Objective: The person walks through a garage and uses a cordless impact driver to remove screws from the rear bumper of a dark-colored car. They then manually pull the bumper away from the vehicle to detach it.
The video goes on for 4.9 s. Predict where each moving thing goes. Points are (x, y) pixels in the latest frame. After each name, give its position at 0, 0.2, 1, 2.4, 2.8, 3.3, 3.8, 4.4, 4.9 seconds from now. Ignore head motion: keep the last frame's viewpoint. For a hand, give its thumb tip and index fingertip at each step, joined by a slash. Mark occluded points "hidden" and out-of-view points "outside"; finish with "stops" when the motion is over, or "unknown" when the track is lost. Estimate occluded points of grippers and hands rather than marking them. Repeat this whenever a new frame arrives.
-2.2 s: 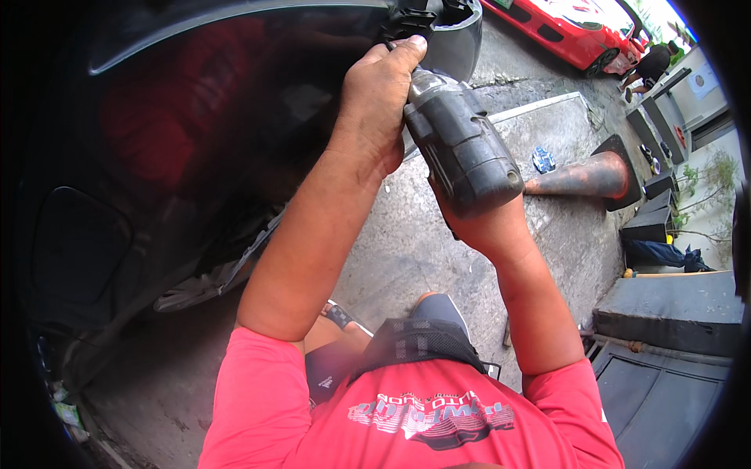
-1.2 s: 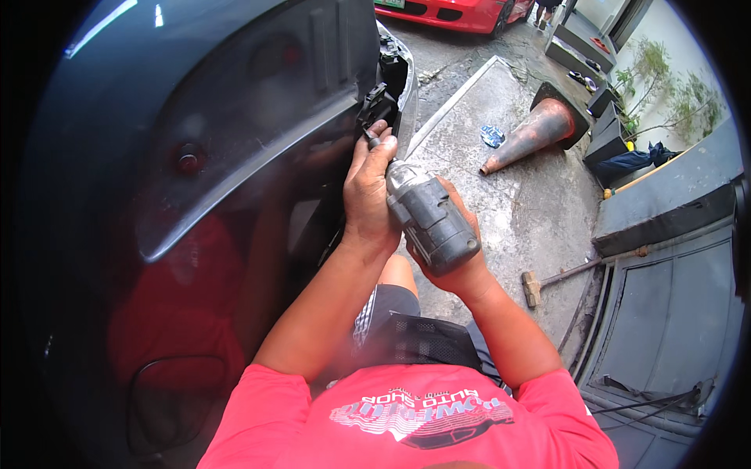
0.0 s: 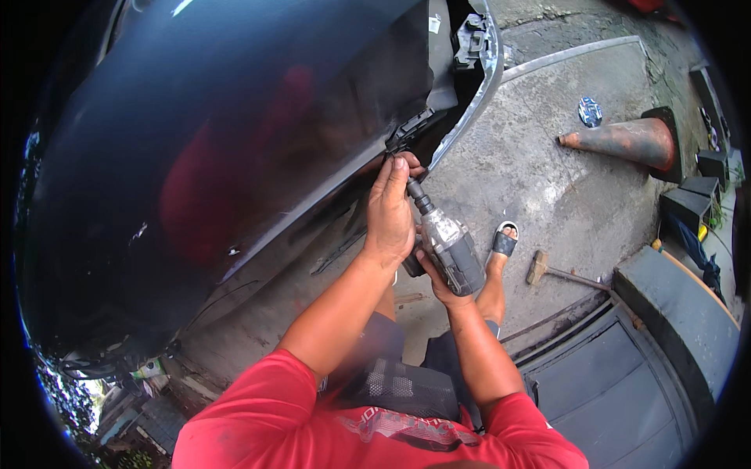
cordless impact driver: (449, 250) (448, 254) (453, 264) (455, 269) (448, 265) (445, 270) (443, 271) (445, 265) (435, 270)
left hand: (398, 159)/(417, 159) (397, 150)/(419, 157) (399, 153)/(417, 164) (415, 149)/(425, 157) (416, 151)/(422, 157) (415, 148)/(426, 157) stops
right hand: (417, 251)/(424, 232) (413, 260)/(417, 237) (413, 279)/(417, 246) (416, 273)/(420, 251) (414, 274)/(416, 254) (405, 274)/(409, 252) (405, 277)/(408, 259) (407, 269)/(415, 246) (400, 272)/(410, 246)

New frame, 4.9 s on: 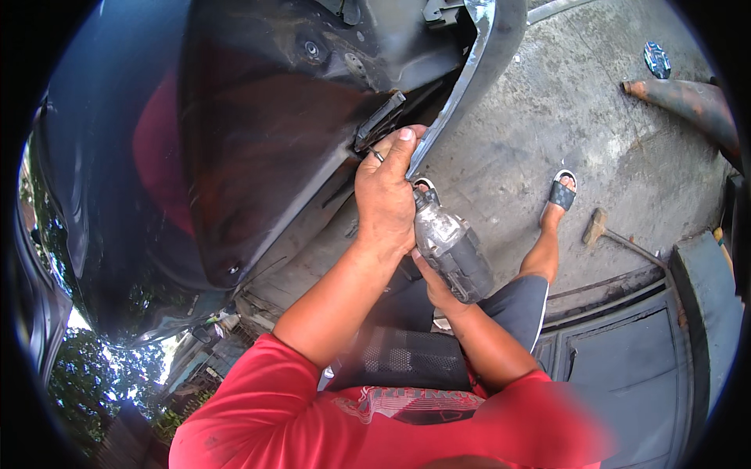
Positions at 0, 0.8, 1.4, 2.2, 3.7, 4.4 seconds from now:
cordless impact driver: (452, 251) (449, 253) (446, 252) (473, 243) (466, 244) (462, 245)
left hand: (405, 128)/(423, 135) (401, 127)/(423, 138) (399, 129)/(416, 138) (430, 141)/(449, 130) (378, 149)/(417, 137) (379, 148)/(415, 140)
right hand: (415, 252)/(426, 225) (415, 256)/(423, 234) (415, 253)/(421, 233) (433, 243)/(447, 208) (424, 248)/(448, 211) (422, 253)/(430, 225)

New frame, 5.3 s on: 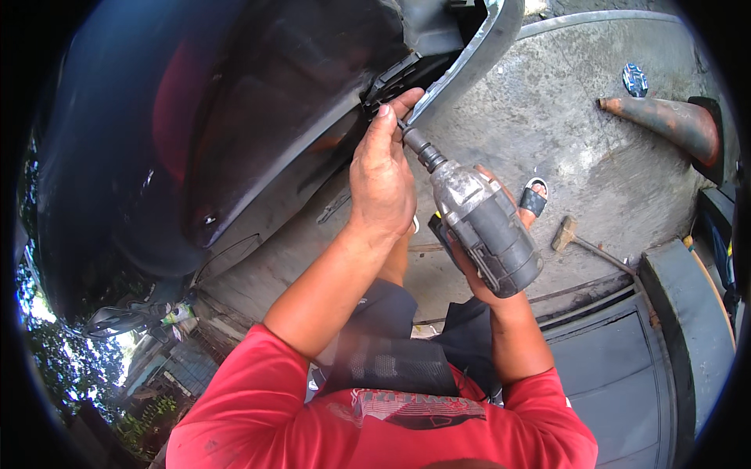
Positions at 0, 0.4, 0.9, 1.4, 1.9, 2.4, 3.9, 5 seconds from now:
cordless impact driver: (482, 227) (453, 240) (456, 224) (459, 218) (464, 216) (454, 220) (454, 213) (449, 198)
left hand: (383, 107)/(418, 95) (382, 109)/(415, 111) (373, 118)/(401, 112) (374, 113)/(404, 108) (374, 112)/(393, 109) (369, 114)/(385, 111) (379, 109)/(396, 114) (408, 111)/(410, 117)
right hand: (446, 234)/(470, 181) (418, 261)/(425, 229) (422, 240)/(421, 221) (417, 239)/(422, 210) (419, 239)/(422, 215) (417, 235)/(415, 208) (415, 234)/(414, 206) (420, 219)/(423, 181)

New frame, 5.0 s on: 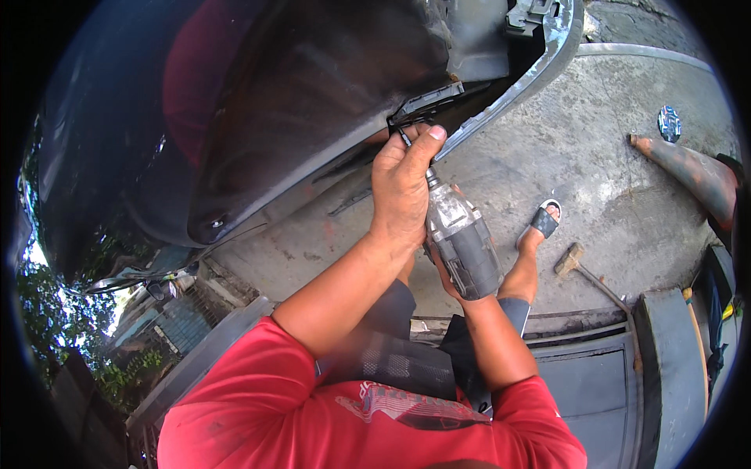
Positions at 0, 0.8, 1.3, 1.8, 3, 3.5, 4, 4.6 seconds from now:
cordless impact driver: (461, 240) (525, 251) (553, 219) (537, 191) (552, 184) stops
left hand: (437, 131)/(437, 136) (450, 249)/(438, 189) (399, 313)/(381, 271) (397, 315)/(381, 271) (414, 272)/(406, 258) (344, 309)/(338, 304) (344, 296)/(342, 288) (358, 287)/(364, 283)
right hand: (429, 236)/(439, 198) (524, 270)/(541, 240) (557, 222)/(565, 197) (537, 191)/(536, 172) (658, 199)/(654, 193) (588, 11)/(567, 10) (652, 39)/(652, 45) (536, 49)/(556, 35)

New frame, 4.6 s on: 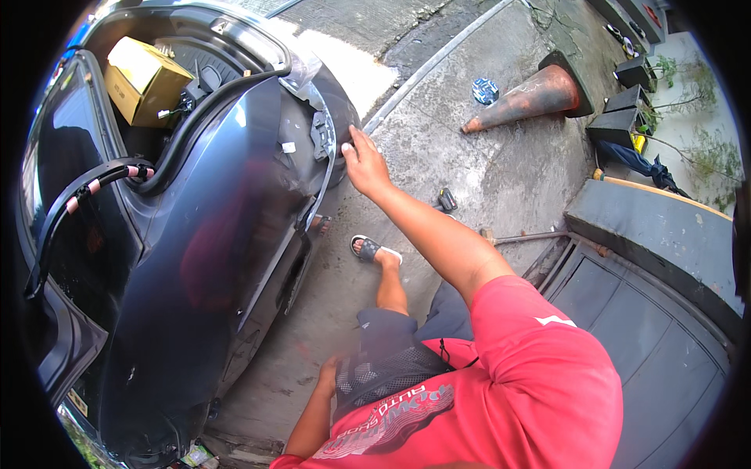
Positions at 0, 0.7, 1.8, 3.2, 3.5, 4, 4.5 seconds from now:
dark gray rear bumper: (317, 205) (317, 205) (307, 231) (313, 255) (313, 259) (318, 214) (313, 293)
left hand: (343, 359)/(346, 355) (348, 384)/(354, 374) (295, 300)/(280, 297) (277, 294)/(279, 292) stops
right hand: (344, 148)/(353, 129) (456, 342)/(459, 347) (338, 149)/(325, 119) (321, 160)/(322, 152) (303, 140)/(309, 139) (355, 264)/(350, 248) (332, 245)/(328, 228)

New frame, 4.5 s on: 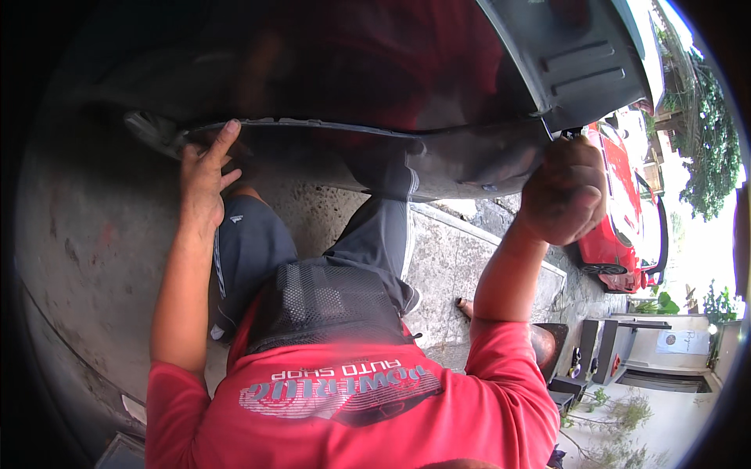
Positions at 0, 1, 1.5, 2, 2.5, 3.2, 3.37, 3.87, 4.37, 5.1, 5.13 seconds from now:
dark gray rear bumper: (393, 162) (393, 164) (453, 180) (450, 194) (453, 176) (492, 162) (500, 152) (500, 152) (472, 138) (398, 156) (400, 158)
left hand: (232, 124)/(218, 132) (236, 130)/(202, 130) (440, 174)/(448, 132) (451, 138)/(442, 127) (442, 139)/(435, 124) (475, 231)/(501, 228) (504, 273)/(523, 271) (544, 194)/(543, 188) (524, 192)/(524, 187) (499, 197)/(499, 193) (502, 196)/(501, 191)
right hand: (588, 181)/(553, 170) (513, 119)/(553, 117) (535, 138)/(546, 110) (512, 141)/(515, 126) (541, 147)/(561, 128) (594, 127)/(588, 122) (616, 145)/(610, 133) (610, 144)/(613, 133) (579, 177)/(573, 158) (528, 116)/(536, 100) (527, 116)/(537, 102)

